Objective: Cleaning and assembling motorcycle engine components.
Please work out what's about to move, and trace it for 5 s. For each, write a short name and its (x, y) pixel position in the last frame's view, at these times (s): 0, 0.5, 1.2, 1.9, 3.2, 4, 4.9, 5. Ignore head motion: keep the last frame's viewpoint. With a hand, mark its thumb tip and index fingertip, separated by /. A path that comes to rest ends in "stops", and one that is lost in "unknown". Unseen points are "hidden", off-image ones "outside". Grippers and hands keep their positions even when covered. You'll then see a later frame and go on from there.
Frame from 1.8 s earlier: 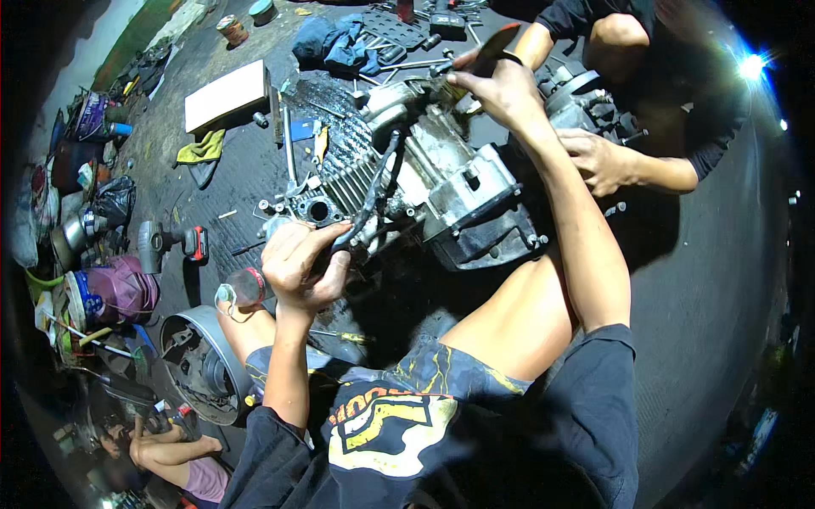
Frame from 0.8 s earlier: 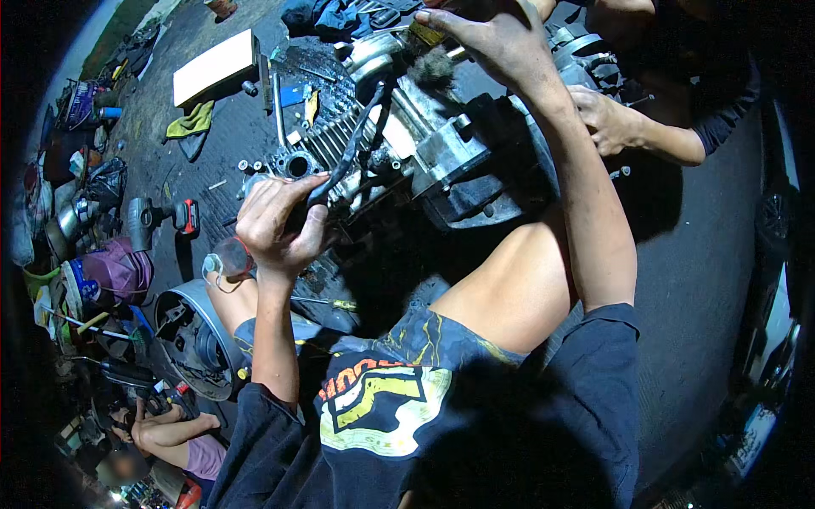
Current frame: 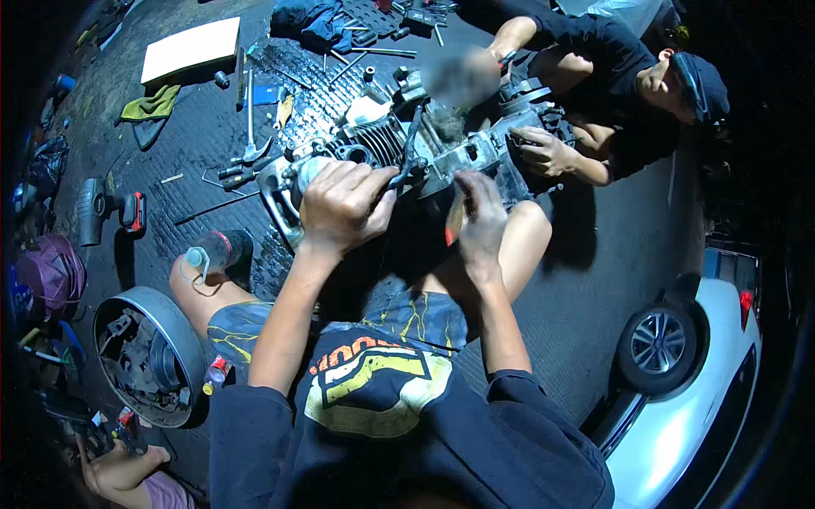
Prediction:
red-tipped wooden paintbrush: (455, 216) (461, 194) (445, 207) (448, 189) (453, 145) (448, 141) (545, 130) (544, 130)
black engine wiring cable: (407, 155) (401, 153) (402, 150) (406, 153) (377, 155) (374, 158) (393, 148) (392, 150)
left hand: (387, 188)/(392, 171) (375, 189)/(384, 170) (376, 184)/(385, 166) (376, 183)/(388, 164) (343, 193)/(354, 169) (345, 190)/(356, 169) (354, 188)/(369, 167) (353, 188)/(369, 167)
right hand: (458, 199)/(459, 177) (471, 188)/(469, 167) (459, 194)/(453, 180) (453, 187)/(445, 166) (422, 147)/(425, 130) (421, 143)/(425, 123) (517, 113)/(522, 101) (517, 112)/(522, 101)

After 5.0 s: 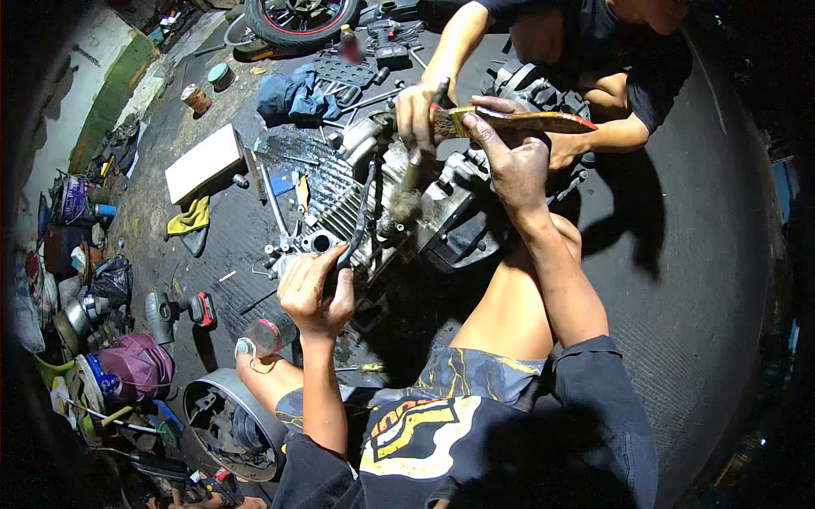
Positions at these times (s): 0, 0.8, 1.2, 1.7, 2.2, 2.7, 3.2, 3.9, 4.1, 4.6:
red-tipped wooden paintbrush: (512, 122) (510, 121) (447, 151) (434, 183) (428, 162) (443, 201) (444, 140) (430, 147) (441, 164) (439, 158)
black engine wiring cable: (362, 219) (362, 215) (360, 217) (369, 215) (377, 205) (377, 211) (376, 207) (368, 212) (373, 212) (364, 216)
left hand: (339, 268)/(340, 246) (340, 268)/(339, 245) (342, 268)/(341, 248) (355, 256)/(351, 238) (365, 257)/(358, 239) (370, 260)/(361, 241) (369, 254)/(362, 237) (353, 264)/(349, 246) (350, 270)/(348, 248) (334, 265)/(332, 248)
right hand: (467, 119)/(471, 101) (465, 121)/(468, 102) (436, 193)/(435, 176) (427, 197)/(439, 180) (417, 185)/(426, 172) (428, 210)/(431, 199) (419, 162)/(428, 147) (407, 168)/(411, 152) (424, 169)/(430, 153) (420, 164)/(426, 151)

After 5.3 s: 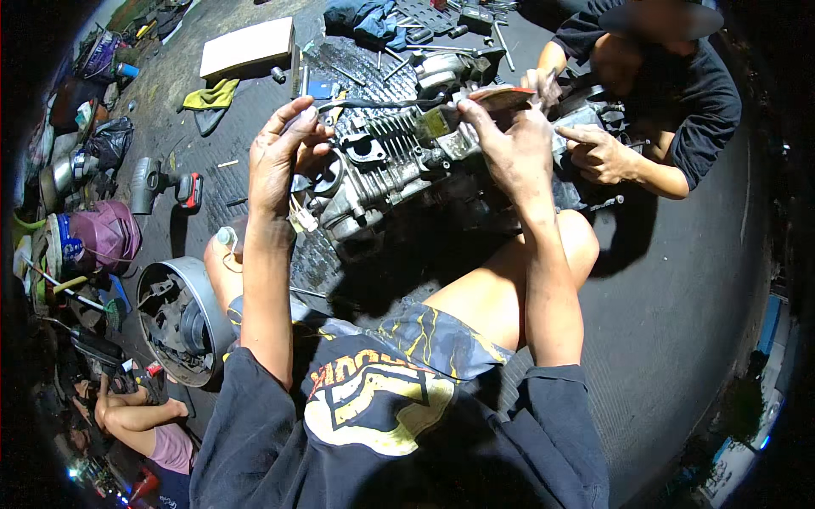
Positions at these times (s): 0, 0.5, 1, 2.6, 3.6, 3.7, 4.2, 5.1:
red-tipped wooden paintbrush: (471, 107) (482, 103) (552, 98) (576, 100) (488, 114) (471, 119) (497, 114) (423, 287)
black engine wiring cable: (357, 103) (340, 102) hidden (379, 106) (342, 105) stops
left hand: (306, 114)/(308, 103) (279, 122)/(275, 111) (385, 139)/(405, 131) (368, 9)/(385, 10) (321, 127)/(306, 121) (329, 129)/(317, 124) (325, 137)/(318, 129) (339, 131)/(330, 124)
right hand: (467, 103)/(474, 101) (475, 101)/(484, 97) (550, 91)/(549, 98) (558, 100)/(560, 94) (471, 117)/(483, 109) (462, 116)/(474, 112) (495, 104)/(501, 101) (419, 289)/(421, 279)

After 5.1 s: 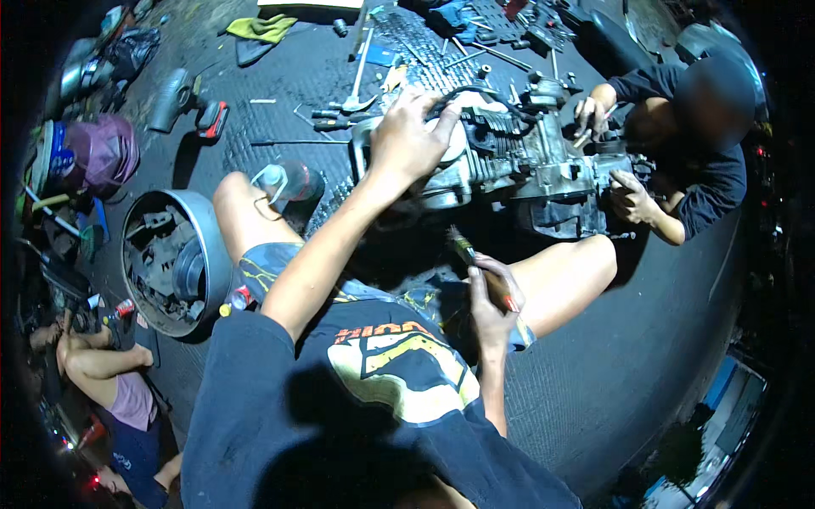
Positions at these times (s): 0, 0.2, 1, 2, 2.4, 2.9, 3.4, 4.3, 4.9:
red-tipped wooden paintbrush: (481, 268) (450, 260) (544, 163) (581, 164) (560, 130) (546, 128) (545, 128) (543, 107) (540, 113)
black engine wiring cable: (474, 90) (489, 76) stops
plastic bottle of green liquid: (292, 182) (292, 182) (286, 176) (255, 106) (398, 20) (440, 39) (437, 43) (412, 37) (392, 10)
left hand: (455, 109)/(438, 98) (382, 124)/(369, 101) (305, 170)/(284, 175) (302, 132)/(274, 105) (386, 31)/(464, 38) (434, 42)/(505, 78) (421, 32)/(496, 60) (384, 27)/(469, 41) (379, 16)/(451, 22)
right hand: (476, 269)/(482, 261) (444, 263)/(444, 251) (513, 164)/(521, 136) (537, 188)/(544, 155) (551, 142)/(554, 123) (542, 130)/(549, 113) (539, 132)/(553, 115) (534, 107)/(561, 98) (529, 113)/(550, 92)

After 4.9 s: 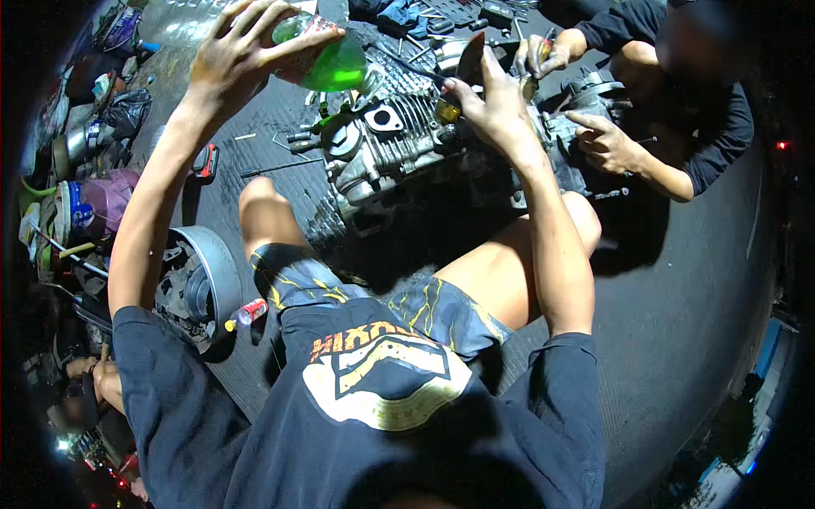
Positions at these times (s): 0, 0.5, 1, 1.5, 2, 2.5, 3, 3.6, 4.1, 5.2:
red-tipped wooden paintbrush: (461, 79) (448, 72) (464, 83) (450, 75) (437, 76) (438, 94) (452, 153) (451, 115) (452, 163) (443, 156)
plastic bottle of green liquid: (274, 41) (287, 38) (290, 31) (280, 33) (297, 37) (298, 57) (284, 65) (233, 99) (266, 84) (224, 146)
left hand: (266, 50)/(320, 29) (274, 48)/(324, 29) (282, 33)/(340, 18) (272, 49)/(326, 28) (281, 53)/(338, 36) (280, 59)/(333, 44) (276, 64)/(333, 48) (241, 99)/(287, 78) (267, 87)/(313, 79) (244, 148)/(261, 118)
right hand: (447, 82)/(466, 54) (437, 77)/(457, 49) (459, 80)/(476, 56) (436, 79)/(453, 61) (416, 77)/(436, 65) (423, 108)/(444, 84) (436, 150)/(448, 123) (442, 113)/(434, 115) (441, 154)/(455, 145) (424, 152)/(442, 146)

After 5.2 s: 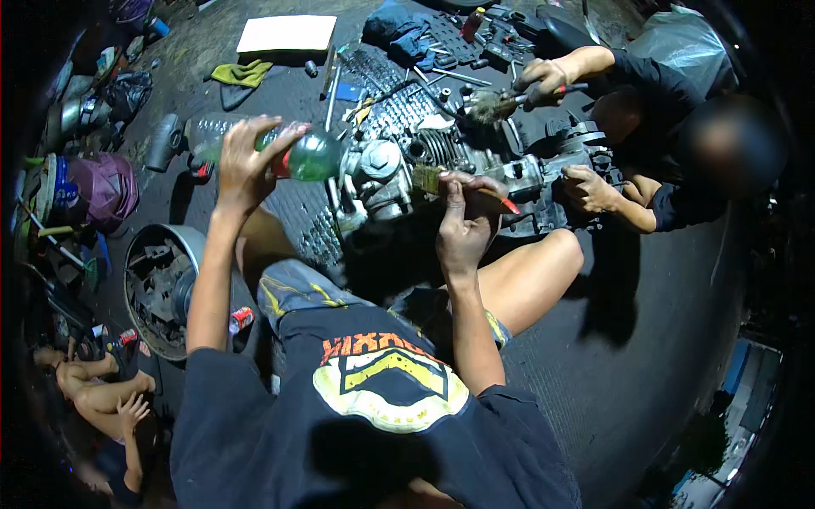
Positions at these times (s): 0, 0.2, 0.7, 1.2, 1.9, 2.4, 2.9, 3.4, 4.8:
red-tipped wooden paintbrush: (463, 188) (475, 141) (463, 123) (451, 118) (575, 164) (588, 170) (594, 173) (589, 170) (588, 166)
plastic bottle of green liquid: (265, 148) (282, 175) (277, 184) (280, 187) (312, 173) stops
left hand: (267, 154)/(296, 128) (276, 184)/(272, 154) (294, 185)/(265, 177) (294, 192)/(266, 179) (265, 215)/(223, 208) (386, 136)/(366, 114) (378, 144)/(370, 130) (379, 145)/(373, 137) (380, 146)/(374, 136)
right hand: (447, 183)/(464, 180) (459, 136)/(471, 131) (457, 125)/(465, 118) (454, 137)/(453, 104) (568, 157)/(584, 145) (586, 160)/(598, 152) (598, 168)/(610, 159) (592, 165)/(604, 156) (589, 157)/(596, 149)

